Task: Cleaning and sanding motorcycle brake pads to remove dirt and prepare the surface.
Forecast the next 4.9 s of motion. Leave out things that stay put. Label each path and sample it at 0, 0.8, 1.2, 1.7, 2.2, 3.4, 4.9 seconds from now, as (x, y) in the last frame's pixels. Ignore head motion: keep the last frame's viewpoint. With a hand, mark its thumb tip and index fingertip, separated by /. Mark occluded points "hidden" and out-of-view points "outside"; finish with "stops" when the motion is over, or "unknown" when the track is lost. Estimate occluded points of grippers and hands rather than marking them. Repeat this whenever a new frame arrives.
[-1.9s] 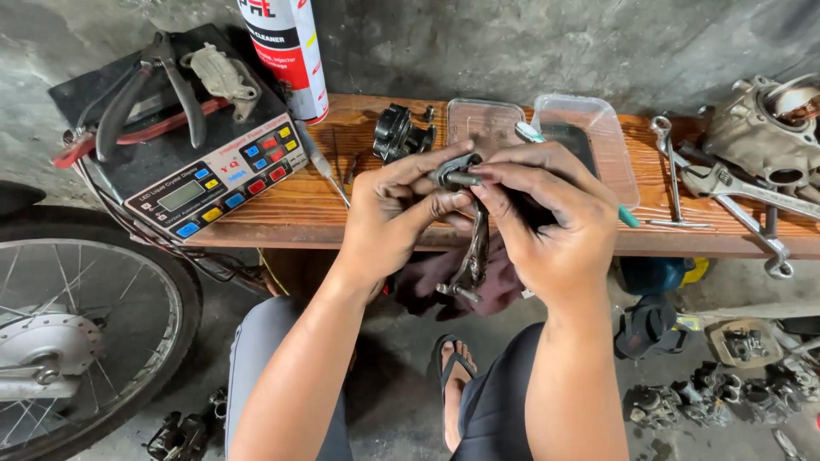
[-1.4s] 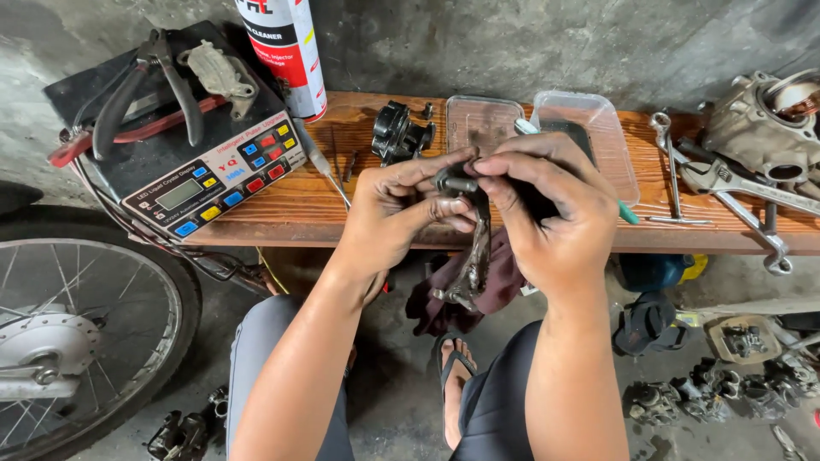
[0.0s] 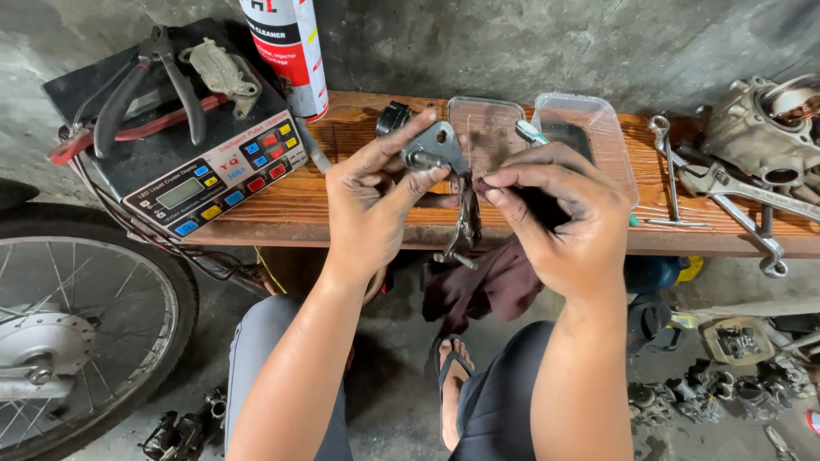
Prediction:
metal caliper bracket: (459, 179) (464, 186) (478, 218) (470, 224) (472, 206) (471, 205) (455, 167)
maroon rag: (484, 282) (473, 284) (475, 275) (485, 294) (500, 295) (495, 296) (489, 292)
left hand: (440, 179)/(426, 118) (445, 179)/(431, 122) (452, 210)/(478, 154) (455, 233)/(486, 188) (465, 215)/(482, 160) (462, 219)/(476, 178) (428, 165)/(406, 108)
right hand: (488, 195)/(495, 178) (481, 190)/(490, 173) (490, 186)/(499, 170) (503, 234)/(500, 215) (497, 223)/(495, 208) (490, 215)/(489, 198) (497, 246)/(505, 223)

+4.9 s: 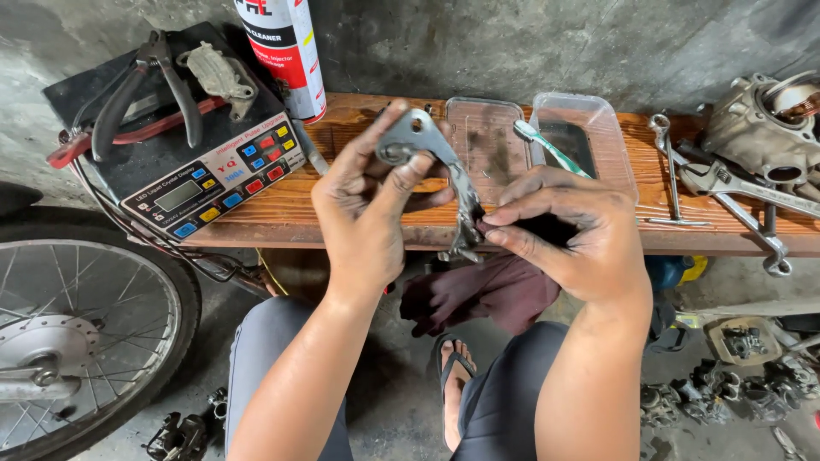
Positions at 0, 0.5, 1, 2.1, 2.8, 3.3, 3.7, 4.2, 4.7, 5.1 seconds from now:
metal caliper bracket: (448, 166) (456, 168) (421, 150) (423, 139) (421, 135) (400, 125) (406, 133) (447, 154) (451, 175) (451, 181)
maroon rag: (484, 292) (490, 298) (490, 291) (500, 284) (458, 280) (459, 284) (448, 279) (461, 285) (452, 276) (451, 290)
left hand: (421, 166)/(398, 109) (431, 185)/(412, 122) (390, 160)/(347, 98) (401, 143)/(370, 97) (410, 133)/(371, 81) (404, 131)/(397, 99) (417, 138)/(402, 99) (446, 161)/(433, 127) (442, 162)/(445, 147) (438, 165)/(444, 153)
right hand: (491, 246)/(500, 223) (472, 249)/(477, 225) (505, 232)/(506, 210) (494, 205)/(500, 185) (466, 186)/(459, 173) (457, 161)/(462, 147) (440, 176)/(434, 167) (459, 165)/(463, 157) (473, 153)/(481, 150) (447, 195)/(448, 190)

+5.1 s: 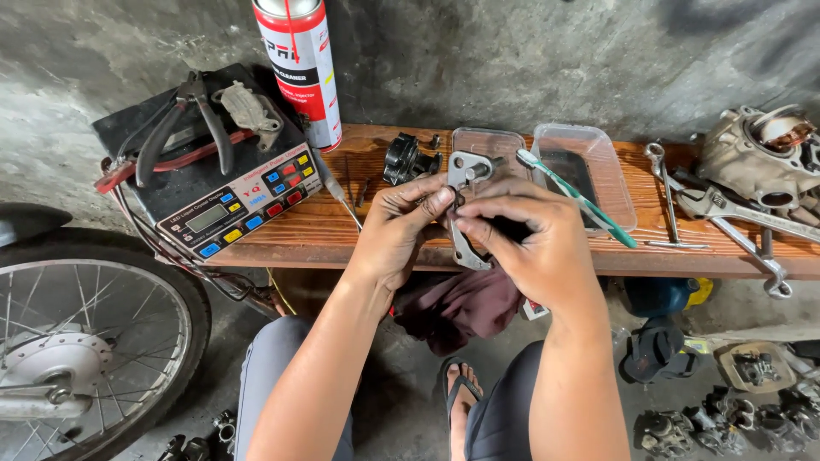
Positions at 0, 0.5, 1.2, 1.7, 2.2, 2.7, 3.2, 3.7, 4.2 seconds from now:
metal caliper bracket: (460, 205) (465, 202) (457, 196) (450, 195) (433, 183) (422, 180) (443, 183) (424, 169) (457, 241)
maroon rag: (461, 305) (502, 320) (467, 290) (485, 318) (490, 302) (446, 295) (469, 308) (453, 292) (464, 307)
left hand: (448, 191)/(453, 179) (457, 187)/(470, 178) (441, 178)/(457, 159) (435, 178)/(449, 158) (412, 167)/(428, 149) (401, 163)/(421, 156) (445, 201)/(442, 152) (434, 187)/(428, 149) (452, 217)/(483, 200)
right hand: (457, 218)/(458, 214) (488, 255)/(485, 254) (467, 196)/(478, 201) (479, 250)/(482, 245) (464, 216)/(468, 213) (459, 246)/(448, 215) (460, 237)/(448, 224) (459, 235)/(442, 221) (478, 229)/(478, 227)

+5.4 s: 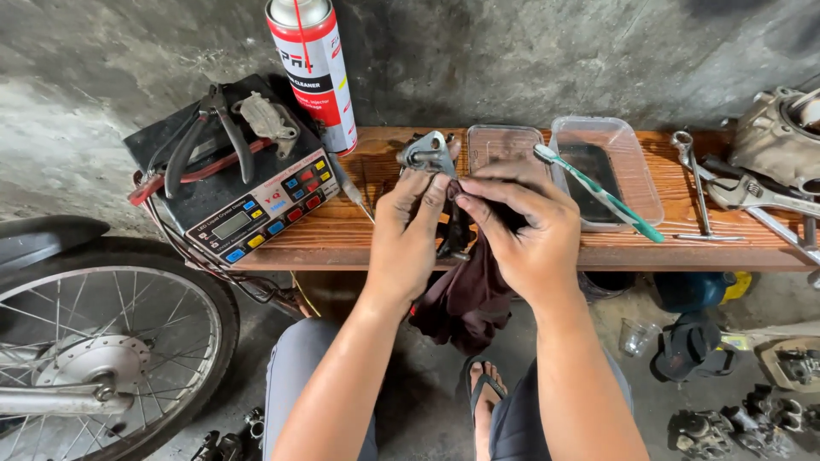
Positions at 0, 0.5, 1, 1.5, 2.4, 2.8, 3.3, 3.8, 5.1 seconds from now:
metal caliper bracket: (442, 179) (445, 184) (447, 185) (456, 194) (500, 166) (491, 165) (469, 167) (371, 153) hidden
maroon rag: (468, 292) (472, 283) (473, 286) (477, 285) (543, 287) (548, 288) (544, 291) (494, 280) (464, 264)
left hand: (437, 181)/(459, 177) (437, 175)/(452, 166) (440, 176)/(448, 167) (458, 183)/(462, 177) (487, 144)/(486, 140) (481, 144)/(476, 131) (470, 126)/(465, 114) (378, 109)/(375, 90) (423, 129)/(401, 96)
right hand: (459, 197)/(464, 181) (475, 198)/(478, 189) (474, 198)/(479, 189) (473, 202)/(480, 195) (553, 201)/(559, 193) (568, 203)/(571, 191) (563, 203)/(566, 190) (500, 186)/(505, 172) (477, 166)/(480, 150)

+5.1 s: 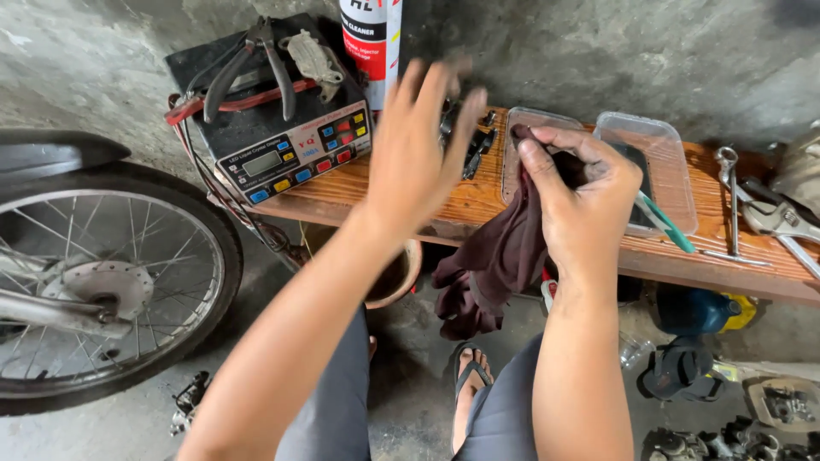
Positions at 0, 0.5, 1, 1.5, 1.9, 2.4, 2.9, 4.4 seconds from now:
maroon rag: (497, 250) (514, 286) (478, 292) (465, 289) (449, 275) (411, 332) (396, 318) (359, 350)
grey brake pads: (315, 60) (315, 60) (315, 60) (315, 60) (315, 60) hidden hidden (268, 76)
left hand: (480, 104)/(466, 65) (476, 244)/(486, 230) (458, 184)/(487, 171) (470, 179)/(467, 186) (446, 209)/(464, 230) (397, 299)/(386, 281) (386, 299)/(377, 289) (249, 120)/(235, 99)
right hand: (530, 152)/(535, 135) (636, 116)/(647, 105) (497, 232)/(481, 221) (496, 239)/(477, 221) (479, 264)/(509, 210) (433, 308)/(430, 281) (410, 313)/(415, 292) (303, 147)/(297, 122)

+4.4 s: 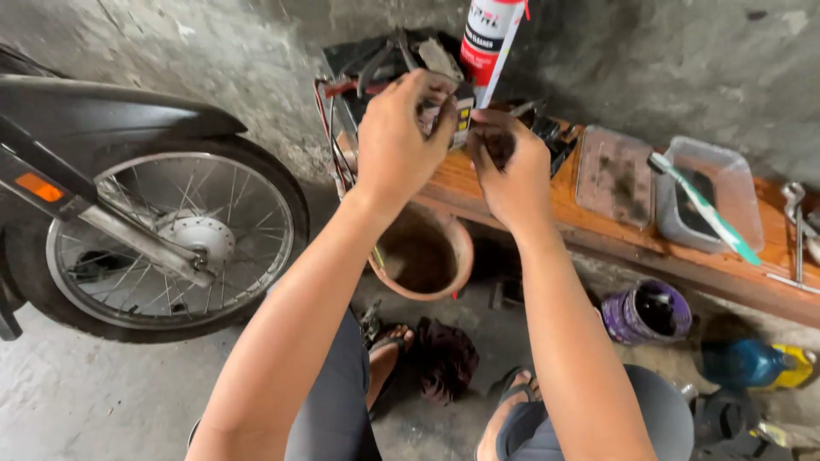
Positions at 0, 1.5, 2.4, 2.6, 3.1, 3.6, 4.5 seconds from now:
grey brake pads: (438, 83) (525, 83) (435, 121) (354, 92) (360, 62) (372, 65) (402, 48)
red-handled wire brush: (348, 87) (348, 87) (348, 87) (348, 87) (407, 92) (403, 95) (564, 104)
left hand: (448, 111)/(447, 91) (525, 78)/(517, 81) (442, 111)/(443, 150) (355, 91)/(365, 92) (391, 97)/(356, 61) (375, 88)/(358, 64) (417, 76)/(391, 40)
right hand: (473, 144)/(474, 122) (531, 118)/(552, 100) (483, 100)/(480, 84) (458, 92)/(449, 81) (450, 103)/(442, 93) (451, 105)/(442, 99) (588, 158)/(582, 147)

